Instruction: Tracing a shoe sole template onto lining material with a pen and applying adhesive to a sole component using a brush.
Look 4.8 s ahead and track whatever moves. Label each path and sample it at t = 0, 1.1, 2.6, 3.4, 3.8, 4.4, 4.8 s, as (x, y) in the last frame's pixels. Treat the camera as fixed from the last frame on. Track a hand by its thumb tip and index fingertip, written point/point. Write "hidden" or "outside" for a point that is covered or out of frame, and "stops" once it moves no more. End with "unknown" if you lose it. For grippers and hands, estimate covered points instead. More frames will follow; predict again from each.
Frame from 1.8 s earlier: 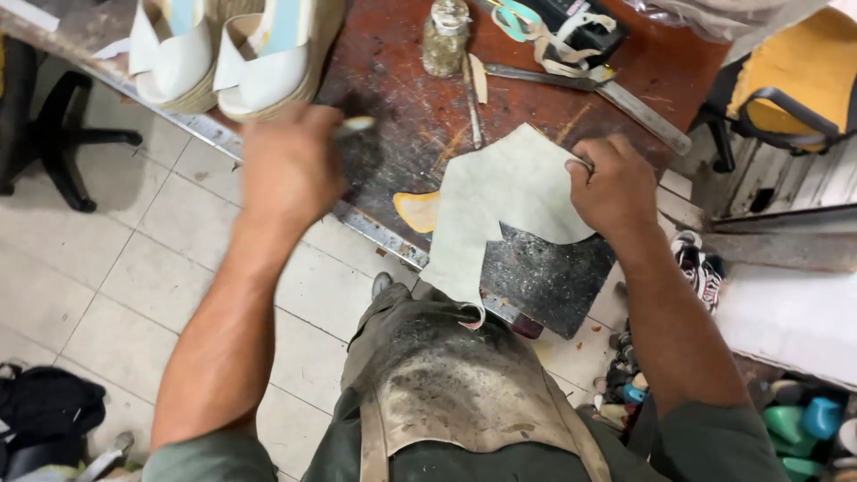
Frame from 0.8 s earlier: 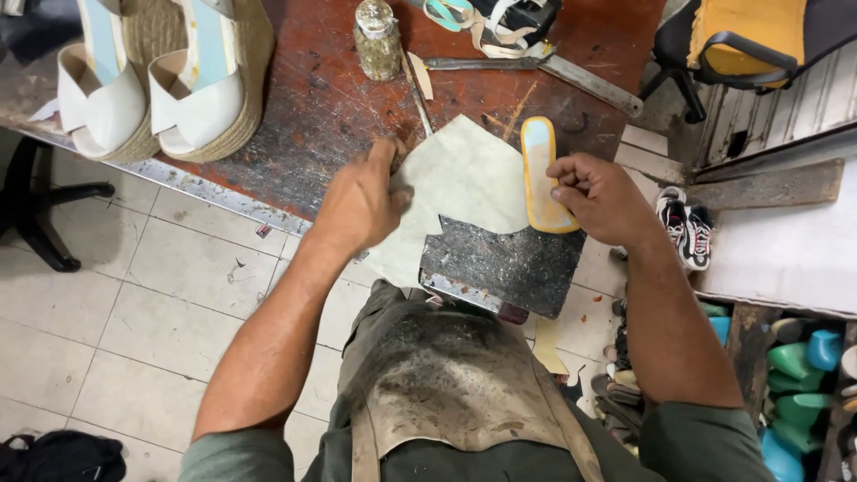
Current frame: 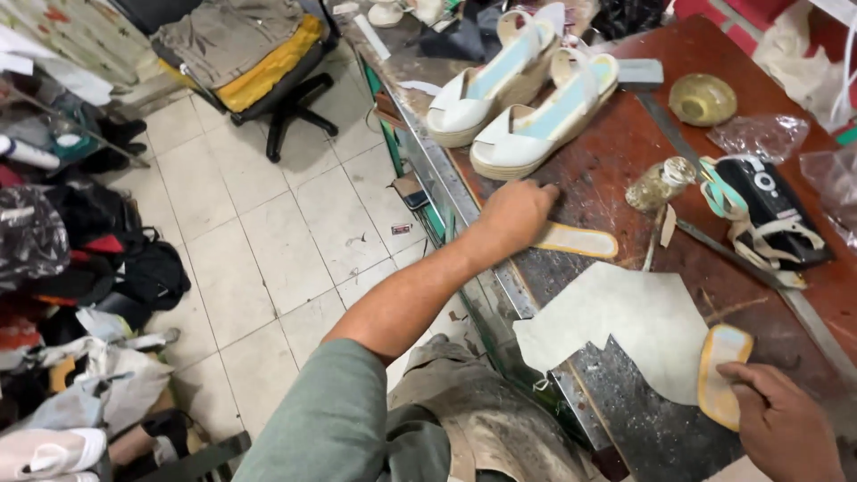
pale lining material sheet: (619, 319) (573, 268) (574, 263) (591, 263) (603, 263) (601, 297) (582, 267)
yellow-edged template with blue tip: (720, 378) (653, 328) (655, 311) (653, 323) (655, 321) (654, 311) (656, 309)
yellow-edged beige template: (569, 240) (535, 230) stops
thin wooden glue brush: (656, 228) (656, 228) (656, 228) (656, 228) (656, 228) (656, 228) (691, 200)
left hand: (533, 210)/(542, 203) (663, 345)/(652, 312) (608, 307)/(631, 293) (656, 343)/(650, 311) (659, 344)/(651, 310) (615, 265)/(625, 249) (636, 223)/(632, 225)
right hand: (734, 378)/(721, 367) (682, 403)/(686, 390) (666, 365)/(659, 335) (682, 389)/(687, 355) (675, 394)/(679, 383) (654, 358)/(654, 362) (647, 357)/(648, 333)

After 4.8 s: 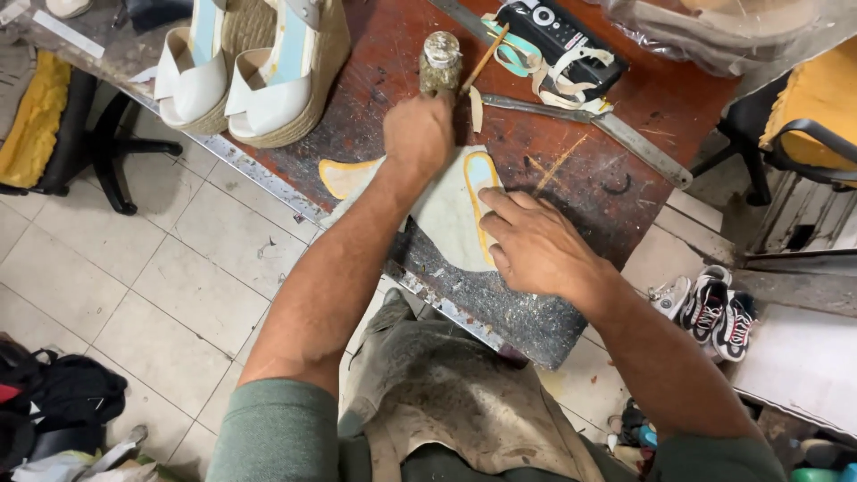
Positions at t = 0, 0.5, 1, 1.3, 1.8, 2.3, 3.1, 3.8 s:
thin wooden glue brush: (475, 70) (438, 96) stops
left hand: (445, 118)/(446, 120) (482, 202)/(483, 187) (501, 245)/(478, 186) (497, 235)/(478, 184) (438, 212)/(424, 142) (74, 63)/(81, 53) outside outside
right hand: (495, 252)/(490, 227) (497, 252)/(491, 231) (523, 242)/(503, 212) (516, 248)/(503, 223) (514, 243)/(484, 214) (513, 248)/(485, 203) (532, 239)/(486, 201) (516, 258)/(470, 199)

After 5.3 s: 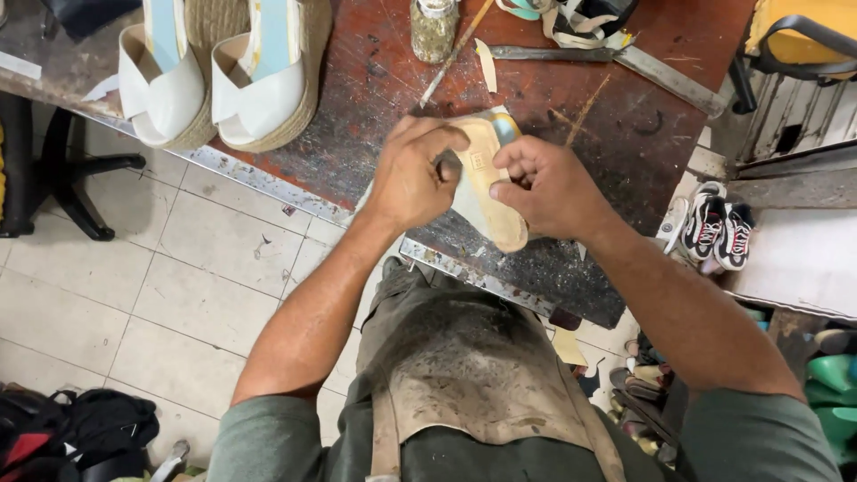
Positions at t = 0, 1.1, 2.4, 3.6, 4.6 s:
yellow-edged beige template: (487, 181) (487, 189) (469, 183) (460, 161) (457, 173)
left hand: (450, 162)/(464, 150) (463, 158)/(490, 109) (451, 144)/(434, 115) (534, 212)/(522, 169) (266, 174)/(274, 153)
right hand: (502, 186)/(501, 161) (504, 216)/(506, 186) (509, 221)/(507, 192) (566, 219)/(539, 175) (576, 208)/(539, 159)

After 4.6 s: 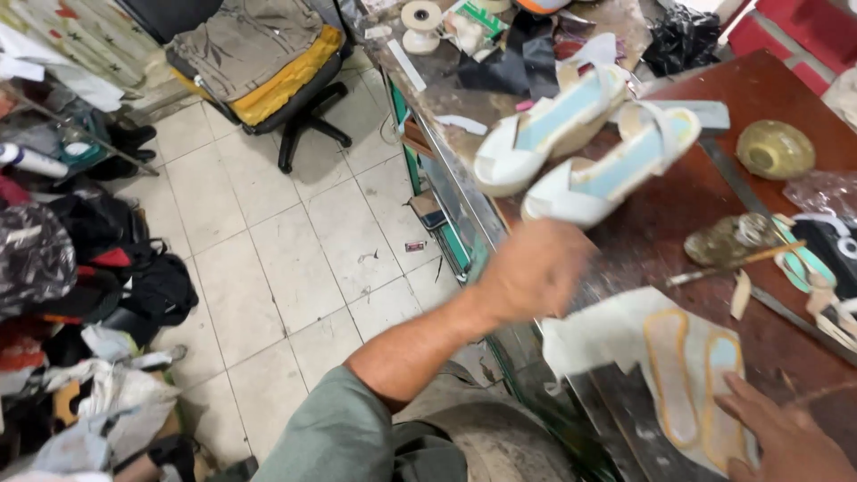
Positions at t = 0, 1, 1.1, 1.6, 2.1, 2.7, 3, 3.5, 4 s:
pen with black cap: hidden hidden (489, 234) outside outside (843, 366) (804, 337) (778, 341) (794, 327)
left hand: (576, 263)/(590, 254) (385, 116)/(373, 143) (492, 257)/(494, 242) (755, 457)/(753, 412) (756, 460)/(737, 390) (747, 444)/(735, 387) (748, 441)/(741, 385) (751, 437)/(743, 380) (756, 443)/(747, 388)
right hand: (730, 466)/(717, 394) (709, 420)/(744, 399) (637, 426)/(649, 404) outside outside (779, 352)/(775, 337) (750, 334)/(752, 324) (733, 347)/(725, 337) (746, 332)/(744, 325)

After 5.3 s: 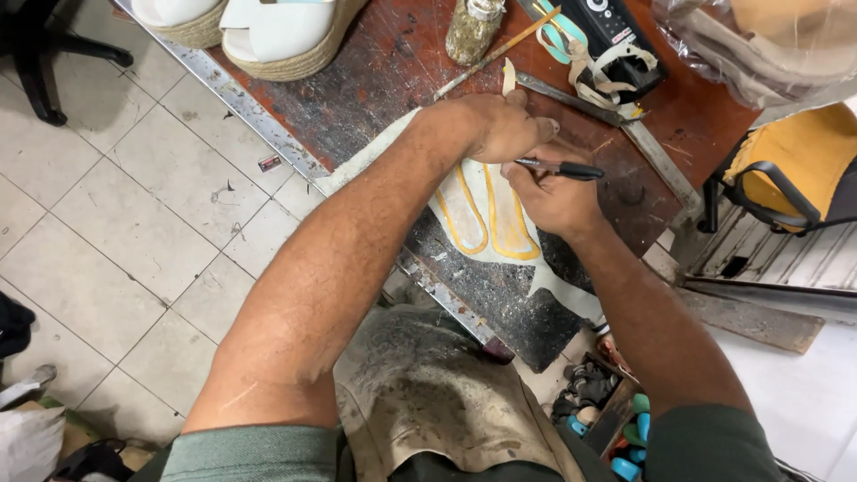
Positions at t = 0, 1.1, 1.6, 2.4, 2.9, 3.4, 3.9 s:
yellow-edged beige template: (459, 208) (459, 208) (459, 208) (459, 208) (459, 208) (460, 193) (451, 182)
pen with black cap: (556, 167) (604, 201) (587, 181) (592, 261) (614, 166) (620, 138) (562, 161)
left hand: (555, 122)/(542, 135) (520, 237)/(522, 178) (526, 239)/(519, 181) (521, 238)/(514, 177) (530, 251)/(515, 170) (455, 192)/(449, 156) (465, 205)/(450, 165)
right hand: (509, 162)/(525, 174) (557, 200)/(561, 201) (550, 183)/(548, 182) (547, 260)/(548, 260) (607, 209)/(606, 186) (579, 167)/(566, 190) (520, 172)/(517, 163)

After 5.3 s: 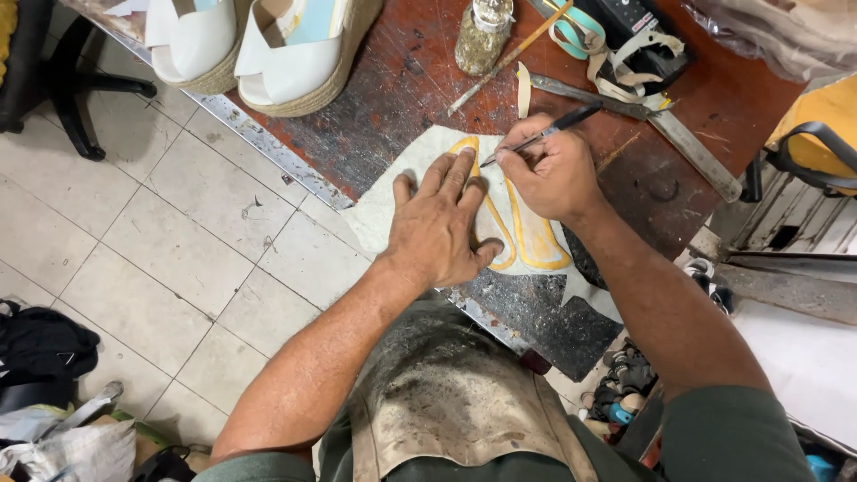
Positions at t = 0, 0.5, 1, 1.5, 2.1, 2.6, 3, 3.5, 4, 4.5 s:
yellow-edged template with blue tip: (533, 221) (533, 221) (533, 221) (533, 221) (533, 221) (533, 221) (533, 221) (533, 221) (522, 197) (517, 178)
pen with black cap: (541, 134) (540, 107) (477, 136) (574, 169) (530, 227) (578, 246) (565, 260) (574, 158) (585, 136) (585, 136)
left hand: (499, 244)/(479, 185) (497, 250)/(482, 188) (523, 243)/(490, 190) (456, 189)/(481, 144) (438, 186)/(473, 171) (497, 236)/(478, 175) (496, 235)/(477, 173) (465, 192)/(471, 162) (464, 180)/(458, 150) (471, 205)/(487, 202)
right hand: (505, 150)/(506, 143) (495, 117)/(499, 114) (438, 156)/(438, 150) (512, 180)/(517, 191) (482, 247)/(485, 251) (527, 252)/(533, 254) (516, 272)/(519, 271) (554, 221)/(561, 195) (507, 222)/(521, 202) (518, 210)/(526, 188)

